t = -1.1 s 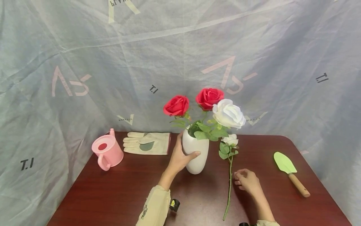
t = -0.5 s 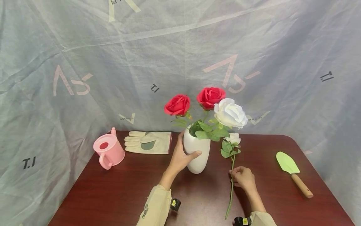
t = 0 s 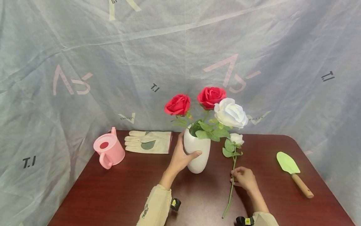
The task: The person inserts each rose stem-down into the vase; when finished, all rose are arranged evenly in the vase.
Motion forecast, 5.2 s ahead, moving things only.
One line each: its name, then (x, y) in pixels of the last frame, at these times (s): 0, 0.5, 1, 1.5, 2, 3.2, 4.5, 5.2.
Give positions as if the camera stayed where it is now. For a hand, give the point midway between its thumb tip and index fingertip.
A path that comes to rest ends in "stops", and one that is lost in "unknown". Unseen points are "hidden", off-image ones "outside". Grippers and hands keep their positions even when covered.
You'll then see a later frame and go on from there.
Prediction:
cream-white rose with long green stem: (234, 165) (235, 164) (239, 161) (254, 156) (270, 155) (278, 152) (273, 137) (264, 115)
right hand: (234, 173) (234, 172) (238, 167) (249, 161) (257, 157) (255, 145) (250, 134) (237, 124)

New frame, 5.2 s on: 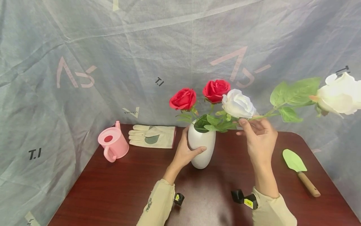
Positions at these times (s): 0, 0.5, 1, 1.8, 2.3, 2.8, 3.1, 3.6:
cream-white rose with long green stem: (274, 112) (265, 111) (260, 111) (237, 110) (221, 110) (208, 108) (201, 107) hidden
right hand: (244, 120) (234, 122) (227, 124) (213, 126) (208, 127) (203, 125) (201, 124) unknown

